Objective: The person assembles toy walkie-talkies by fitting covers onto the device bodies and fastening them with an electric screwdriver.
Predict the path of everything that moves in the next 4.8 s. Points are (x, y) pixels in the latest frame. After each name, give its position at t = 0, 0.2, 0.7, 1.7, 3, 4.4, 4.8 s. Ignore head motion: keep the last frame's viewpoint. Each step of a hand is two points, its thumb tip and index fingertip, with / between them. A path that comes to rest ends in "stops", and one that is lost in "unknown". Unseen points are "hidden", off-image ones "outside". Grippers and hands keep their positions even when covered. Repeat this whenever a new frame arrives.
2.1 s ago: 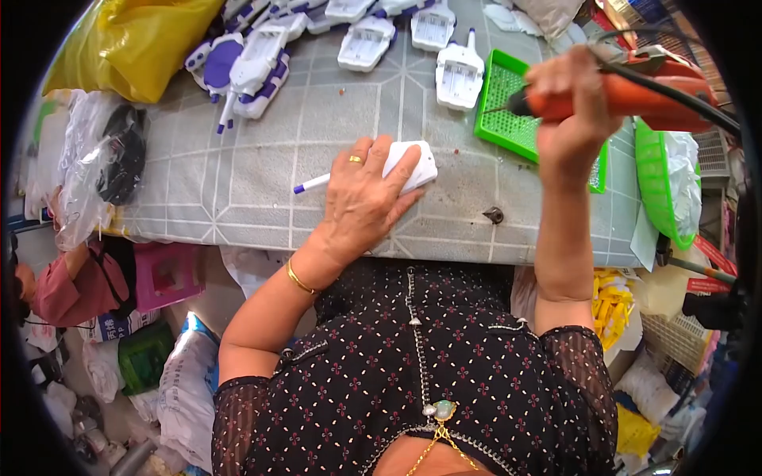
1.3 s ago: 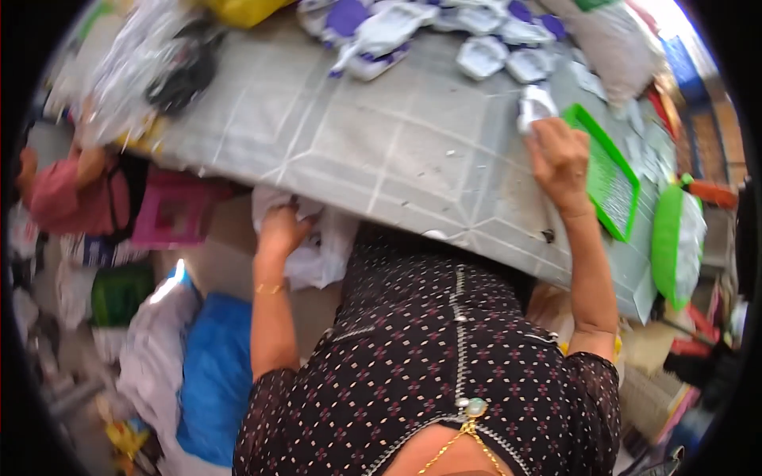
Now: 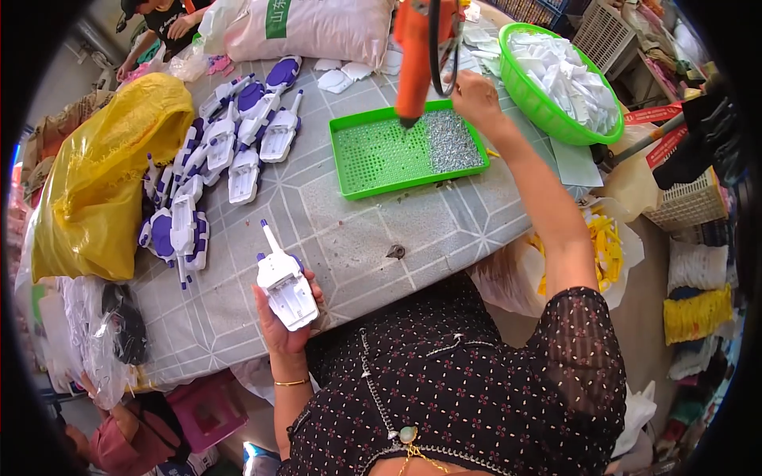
white and purple toy walkie-talkie: (286, 287) (287, 288) (280, 290) (264, 303) (261, 302) (281, 283) (298, 267)
white plastic battery cover: hidden (436, 74) (501, 172) (302, 290) (305, 301) (315, 266) (317, 256)
left hand: (247, 286)/(288, 260) (249, 286)/(289, 261) (270, 292)/(287, 253) (266, 289)/(287, 256) (279, 290)/(279, 259) (306, 285)/(279, 265) (327, 273)/(302, 242)
right hand: (449, 88)/(443, 81) (436, 86)/(437, 68) (516, 154)/(506, 140) (332, 306)/(293, 283) (334, 319)/(301, 292) (349, 270)/(315, 255) (493, 120)/(527, 110)

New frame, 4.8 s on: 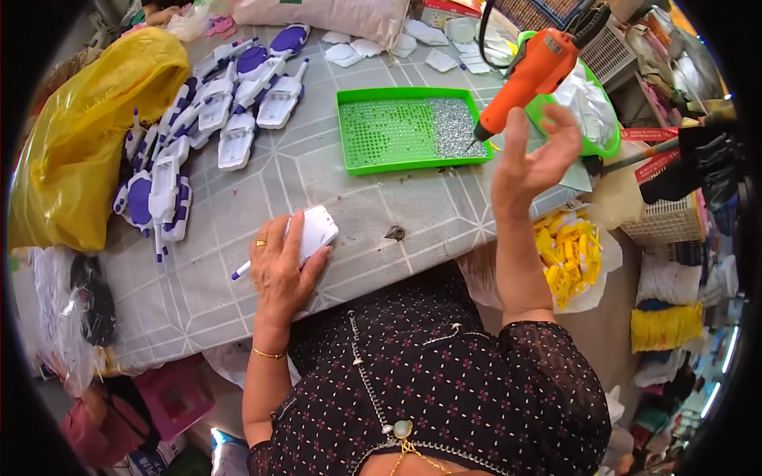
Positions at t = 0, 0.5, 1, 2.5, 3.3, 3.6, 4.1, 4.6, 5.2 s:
orange electric screwdriver: (530, 79) (445, 62) (406, 64) (293, 167) (302, 169) (301, 173) (309, 160) (344, 11) (344, 11)
white and purple toy walkie-talkie: (298, 238) (304, 238) (305, 234) (300, 238) (300, 237) (301, 238) (302, 234) (215, 326) hidden
white and purple toy walkie-talkie: (236, 142) (236, 142) (236, 142) (236, 142) (236, 142) (236, 142) (236, 142) (236, 142) (225, 163)
white plastic battery cover: (313, 230) (318, 229) (318, 226) (314, 228) (314, 227) (315, 228) (317, 225) (213, 312) hidden
left hand: (322, 249)/(298, 214) (326, 250)/(299, 214) (324, 248)/(298, 210) (325, 248)/(296, 214) (325, 247)/(297, 214) (327, 248)/(298, 216) (329, 245)/(299, 210) (222, 334)/(194, 312) (240, 337)/(234, 342)
right hand: (517, 113)/(551, 109) (410, 76)/(419, 65) (380, 78)/(387, 68) (325, 148)/(325, 131) (320, 157)/(334, 146) (316, 170)/(334, 159) (318, 155)/(322, 140) (384, 113)/(398, 82) (244, 183)/(235, 167)

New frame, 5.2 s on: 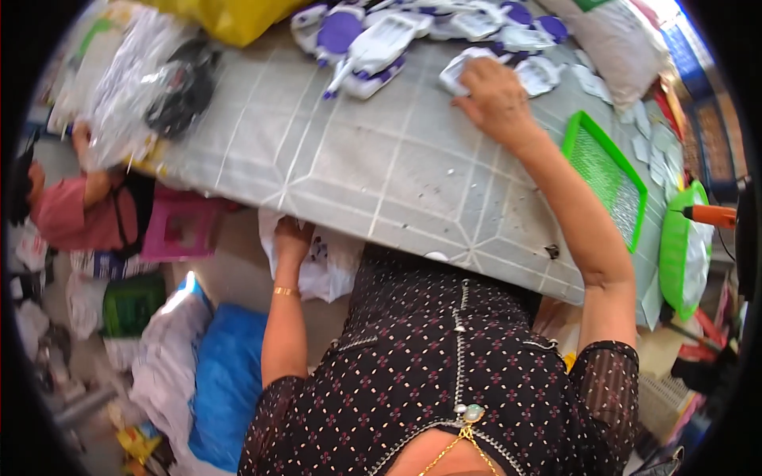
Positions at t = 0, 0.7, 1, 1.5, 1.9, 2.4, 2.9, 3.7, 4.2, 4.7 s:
white and purple toy walkie-talkie: (467, 71) (446, 166) (448, 173) (456, 172) (466, 168) (469, 168) (480, 175) (480, 178) (493, 187) (486, 188)
white plastic battery cover: hidden hidden hidden (584, 81) (581, 63) (493, 168) (490, 184) (484, 196) (505, 192) (501, 187)
left hand: (311, 218)/(299, 217) (418, 130)/(469, 138) (417, 137)/(470, 147) (423, 134)/(477, 144) (446, 154)/(466, 128) (464, 174)/(461, 126) (470, 168)/(484, 147) (470, 183)/(475, 142) (475, 222)/(462, 189) (491, 211)/(500, 170)
right hand: (460, 100)/(467, 81) (528, 144)/(528, 125) (579, 74)/(582, 60) (590, 100)/(581, 69) (589, 54)/(596, 58) (518, 164)/(509, 160) (486, 214)/(498, 159) (494, 239)/(499, 187) (518, 215)/(520, 181) (666, 270)/(694, 279)

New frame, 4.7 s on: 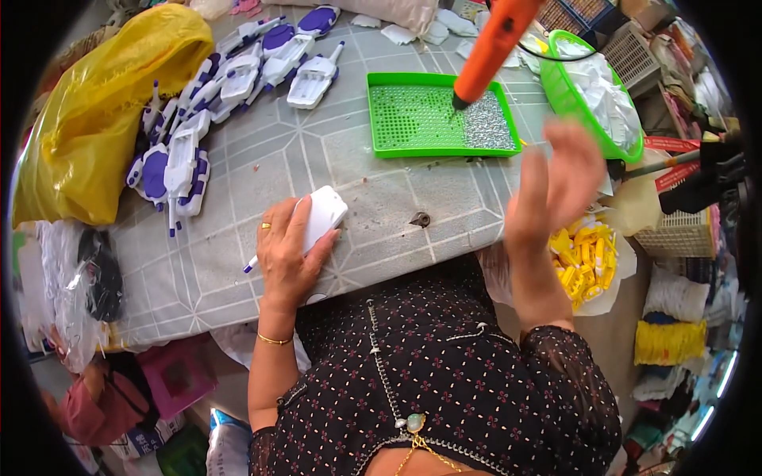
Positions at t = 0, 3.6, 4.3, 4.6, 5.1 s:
orange electric screwdriver: (494, 42) (406, 107) (404, 109) (408, 114) (405, 119)
right hand: (523, 151)/(570, 127) (346, 120)/(352, 117) (335, 124)/(355, 129) (331, 131)/(356, 134) (317, 165)/(336, 153)

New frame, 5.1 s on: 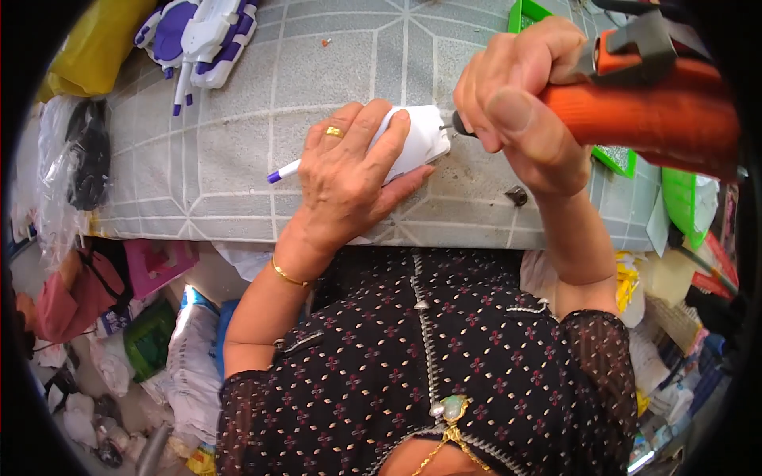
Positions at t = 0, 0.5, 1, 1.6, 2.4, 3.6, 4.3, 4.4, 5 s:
orange electric screwdriver: (619, 113) (702, 86) hidden hidden hidden hidden hidden hidden hidden
white and purple toy walkie-talkie: (396, 143) (400, 140) (191, 250) hidden hidden hidden hidden hidden hidden
white and purple toy walkie-talkie: outside outside outside outside (320, 129) (326, 116) (354, 123) (351, 103) (326, 144)
white plastic battery cover: (421, 134) (424, 132) (193, 235) hidden hidden hidden hidden hidden hidden
white plastic battery cover: hidden hidden hidden hidden hidden hidden (351, 67) (369, 68) (335, 183)
left hand: (419, 166)/(405, 114) (415, 172)/(409, 112) (206, 256)/(171, 234) (210, 235)/(215, 227) (310, 131)/(321, 85) (272, 105)/(346, 72) (245, 106)/(361, 88) (243, 103)/(356, 75) (255, 106)/(335, 70)
right hand: (506, 101)/(535, 98) (648, 12)/(647, 10) (452, 14)/outside (458, 13)/outside outside outside (355, 102)/(351, 46) (368, 97)/(370, 47) (364, 231)/(345, 165)

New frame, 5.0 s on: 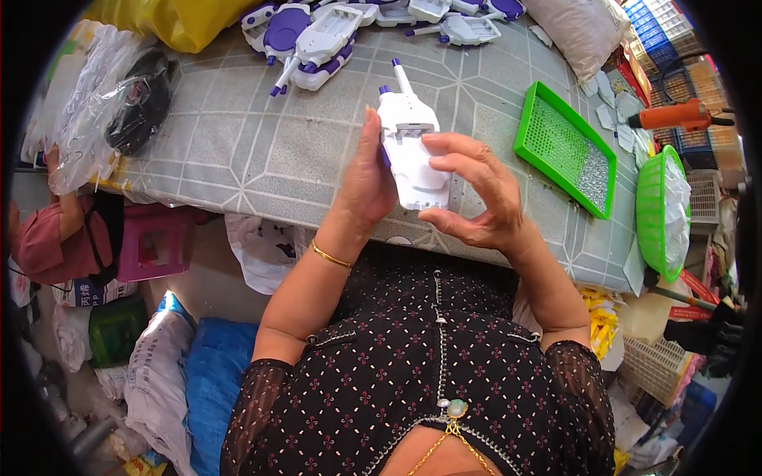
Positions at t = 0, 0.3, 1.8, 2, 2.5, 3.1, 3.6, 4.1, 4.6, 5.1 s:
orange electric screwdriver: (673, 117) (673, 117) (673, 117) (718, 160) (686, 130) (662, 119) (653, 118) (644, 132) (605, 134) (594, 131)
white and purple toy walkie-talkie: (412, 148) (415, 148) (449, 164) stops
white plastic battery cover: (420, 170) (418, 167) (461, 163) stops
left hand: (356, 110)/(413, 106) (368, 113)/(421, 114) (449, 187)/(455, 139) (449, 186)/(454, 138) unknown
right hand: (425, 214)/(437, 155) (428, 207)/(432, 162) (652, 113)/(662, 125) (654, 105)/(657, 108) (627, 117)/(623, 98) (601, 105)/(607, 103) (599, 106)/(606, 104) (619, 121)/(625, 109) (570, 120)/(575, 104) (558, 113)/(563, 100)

